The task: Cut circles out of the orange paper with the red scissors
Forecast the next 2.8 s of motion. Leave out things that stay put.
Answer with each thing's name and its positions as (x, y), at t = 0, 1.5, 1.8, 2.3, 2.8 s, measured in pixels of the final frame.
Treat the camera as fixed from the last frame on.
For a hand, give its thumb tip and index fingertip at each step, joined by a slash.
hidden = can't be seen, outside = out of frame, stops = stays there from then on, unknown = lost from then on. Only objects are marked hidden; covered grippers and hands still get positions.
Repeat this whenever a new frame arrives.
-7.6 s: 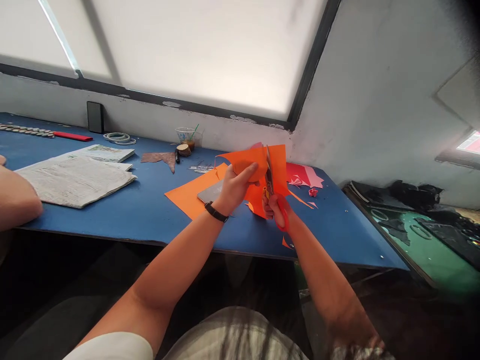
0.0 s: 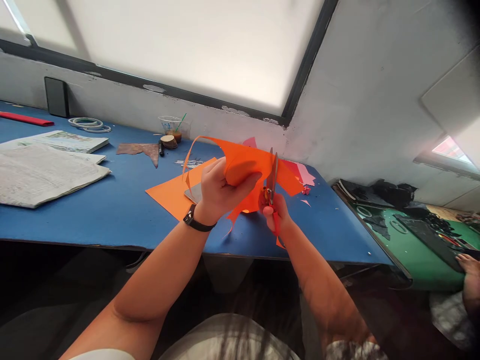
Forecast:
orange paper sheet with cutouts: (251, 172) (248, 167) (248, 166) (246, 166) (243, 178)
left hand: (255, 170)/(231, 183) (254, 171)/(232, 181) (252, 169)/(231, 179) (253, 170)/(229, 182) (251, 170)/(235, 173)

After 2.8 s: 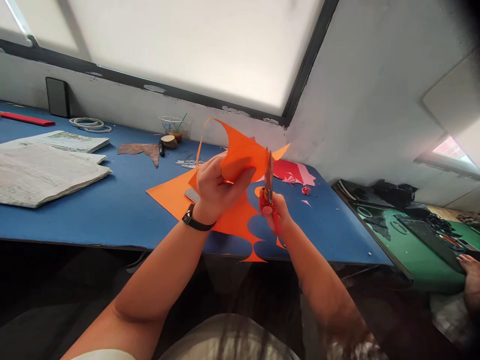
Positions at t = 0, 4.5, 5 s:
orange paper sheet with cutouts: (243, 178) hidden (240, 210)

